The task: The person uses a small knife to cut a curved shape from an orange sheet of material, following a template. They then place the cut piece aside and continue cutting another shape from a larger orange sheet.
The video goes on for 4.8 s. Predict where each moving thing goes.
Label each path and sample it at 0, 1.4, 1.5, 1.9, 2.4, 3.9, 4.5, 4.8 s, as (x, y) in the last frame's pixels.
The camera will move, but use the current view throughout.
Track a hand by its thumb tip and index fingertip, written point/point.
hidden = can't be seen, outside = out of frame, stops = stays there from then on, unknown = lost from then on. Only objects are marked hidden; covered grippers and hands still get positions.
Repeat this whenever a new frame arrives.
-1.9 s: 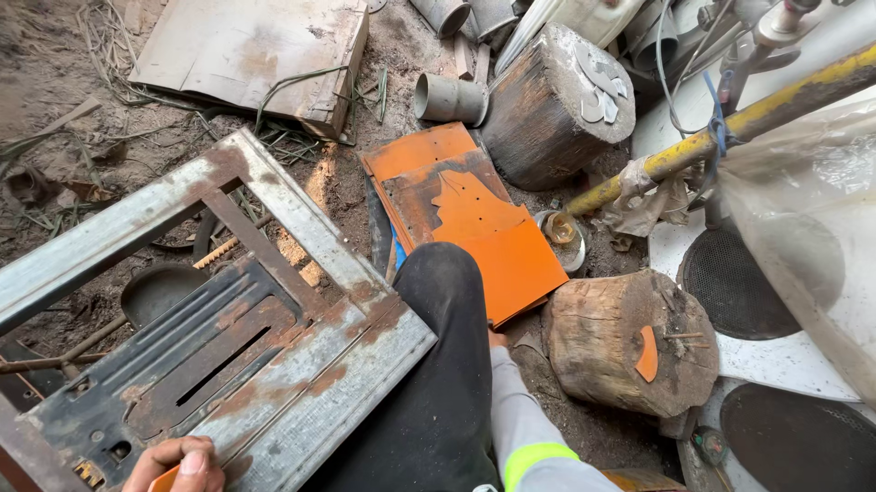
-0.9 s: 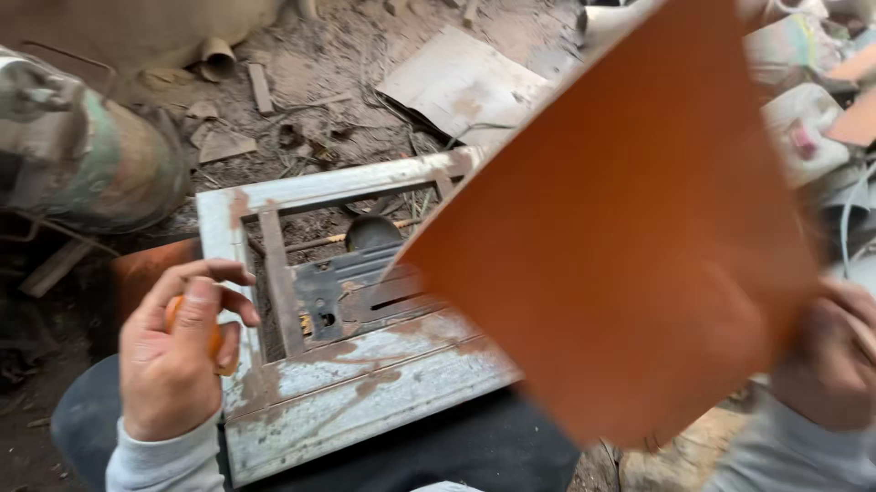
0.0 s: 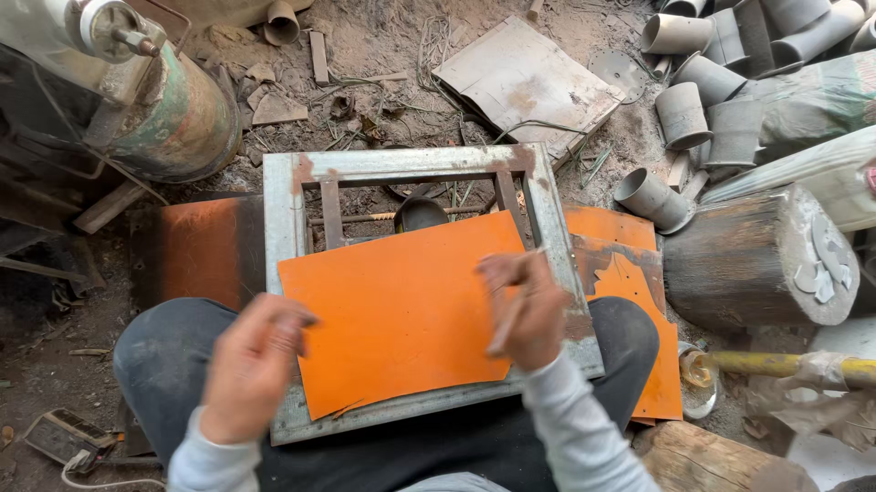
large orange sheet: (404, 312) (418, 301) (413, 301) (411, 302) (420, 306) (435, 301) (425, 295) (405, 312)
wooden-handled scribing knife: (509, 317) (306, 316) (308, 315) (301, 313) (259, 302) (329, 203) (450, 322) (479, 298)
left hand: (298, 320)/(312, 318) (316, 333)/(318, 308) (319, 330)/(317, 307) (310, 331)/(309, 309) (272, 317)/(282, 316) (330, 224)/(315, 231) (427, 358)/(416, 355) (317, 323)/(291, 295)
right hand: (489, 263)/(496, 270) (503, 202)/(539, 173) (426, 279)/(441, 234) (548, 258)/(587, 217) (312, 373)/(308, 305) (488, 396)/(501, 342) (453, 320)/(441, 295) (487, 275)/(491, 270)

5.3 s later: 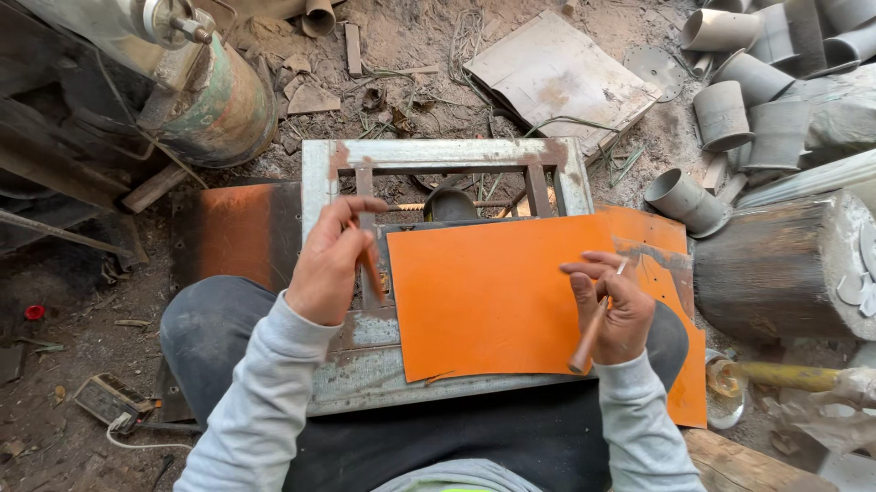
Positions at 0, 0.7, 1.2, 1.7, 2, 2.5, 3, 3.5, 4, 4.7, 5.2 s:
wooden-handled scribing knife: (597, 321) (428, 333) (417, 313) (420, 317) stops
small curved orange template: (371, 267) (411, 294) (394, 264) (395, 270) stops
left hand: (364, 230)/(377, 213) (369, 252)/(364, 226) (377, 257)/(380, 224) (377, 263)/(375, 234) (375, 262)/(382, 233) (376, 257)/(386, 234) stops
right hand: (575, 277)/(578, 289) (402, 337)/(431, 283) (395, 302)/(404, 265) (399, 305)/(405, 274) stops

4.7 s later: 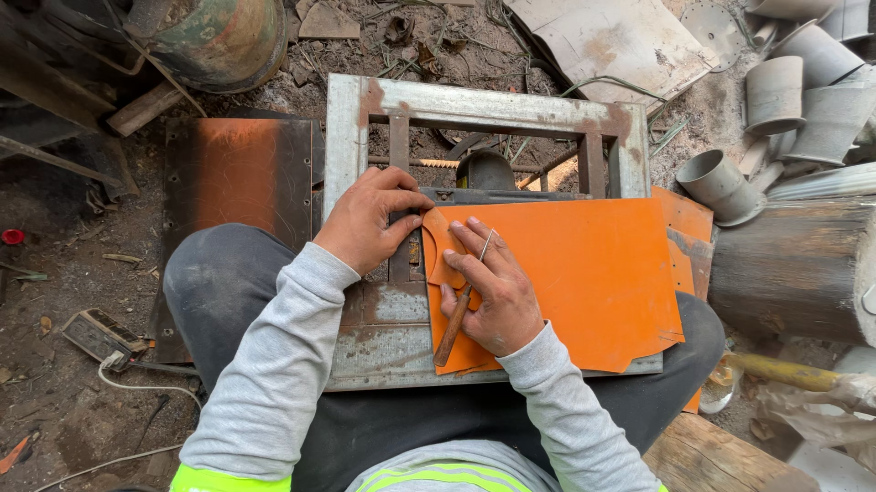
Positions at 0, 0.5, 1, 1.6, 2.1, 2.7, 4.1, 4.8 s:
wooden-handled scribing knife: (461, 303) (460, 304) (460, 305) (458, 304) (526, 242) (506, 227) (501, 354) (488, 338)
left hand: (420, 220)/(428, 206) (421, 221)/(430, 206) (418, 223)/(432, 205) (437, 259)/(441, 216) (446, 280)/(438, 237) (445, 281)/(439, 241) (446, 282)/(439, 245) (441, 269)/(438, 242)
right hand: (447, 288)/(447, 257) (445, 288)/(447, 257) (445, 289)/(445, 258) (444, 289)/(444, 257) (487, 221)/(477, 205) (466, 216)/(458, 212) (482, 316)/(475, 311) (458, 314)/(448, 304)

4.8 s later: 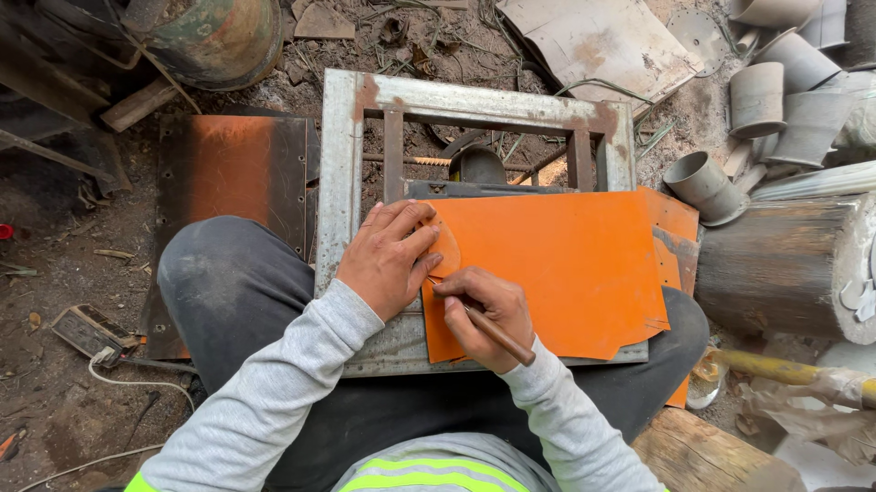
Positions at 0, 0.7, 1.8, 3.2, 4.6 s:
wooden-handled scribing knife: (483, 324) (521, 312) (453, 182) (416, 170) (625, 179)
small curved orange template: (443, 246) (444, 242) (427, 220) (428, 227) (430, 217)
left hand: (437, 257)/(434, 231) (436, 255)/(436, 227) (470, 268)/(461, 229) (468, 269)/(460, 237) (467, 272)/(449, 252)
right hand: (454, 301)/(443, 291) (490, 291)/(481, 293) (426, 201)/(441, 210) (393, 187)/(409, 179) (608, 162)/(599, 168)

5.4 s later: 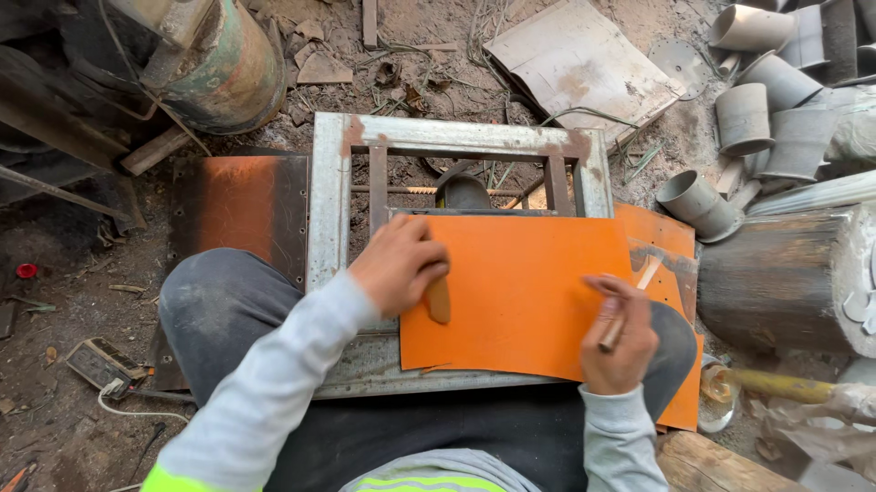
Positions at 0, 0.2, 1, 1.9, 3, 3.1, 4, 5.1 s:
wooden-handled scribing knife: (626, 309) (515, 320) (486, 266) (482, 265) (482, 265) (482, 265) (482, 264) (540, 249)
small curved orange template: (437, 295) (455, 261) (451, 248) stops
left hand: (443, 270)/(441, 264) (465, 227)/(474, 221) (422, 227)/(436, 207) (409, 219)/(449, 214) (408, 219)/(448, 212) (408, 219)/(447, 212) (410, 219)/(446, 213) (444, 280)/(447, 245)
right hand: (610, 296)/(608, 283) (495, 303)/(499, 284) (456, 288)/(456, 261) (456, 288)/(453, 259) (451, 287)/(453, 266) (451, 288)/(453, 267) (450, 286)/(454, 265) (518, 235)/(512, 218)

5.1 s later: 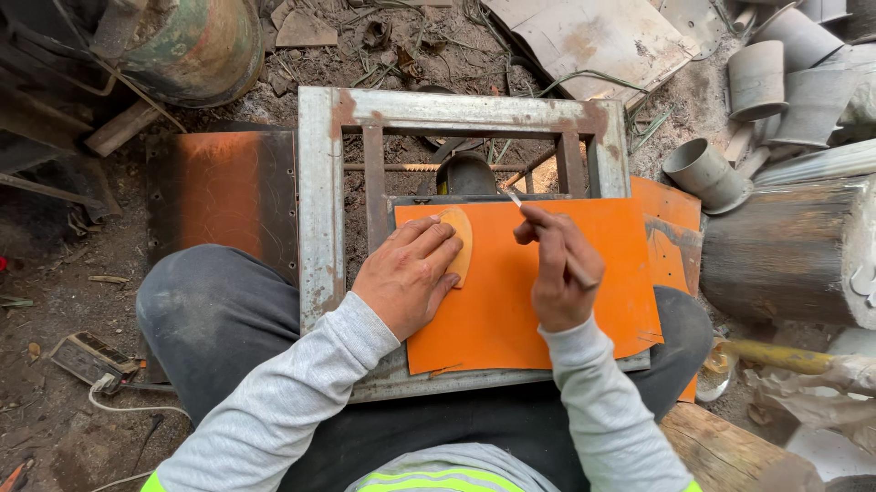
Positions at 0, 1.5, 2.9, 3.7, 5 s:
wooden-handled scribing knife: (558, 246) (540, 228) (527, 252) (497, 358) (492, 339)
right hand: (535, 230)/(527, 211) (504, 200)/(492, 193) (492, 228)/(484, 227) (479, 319)/(473, 316) (466, 306)/(460, 300)

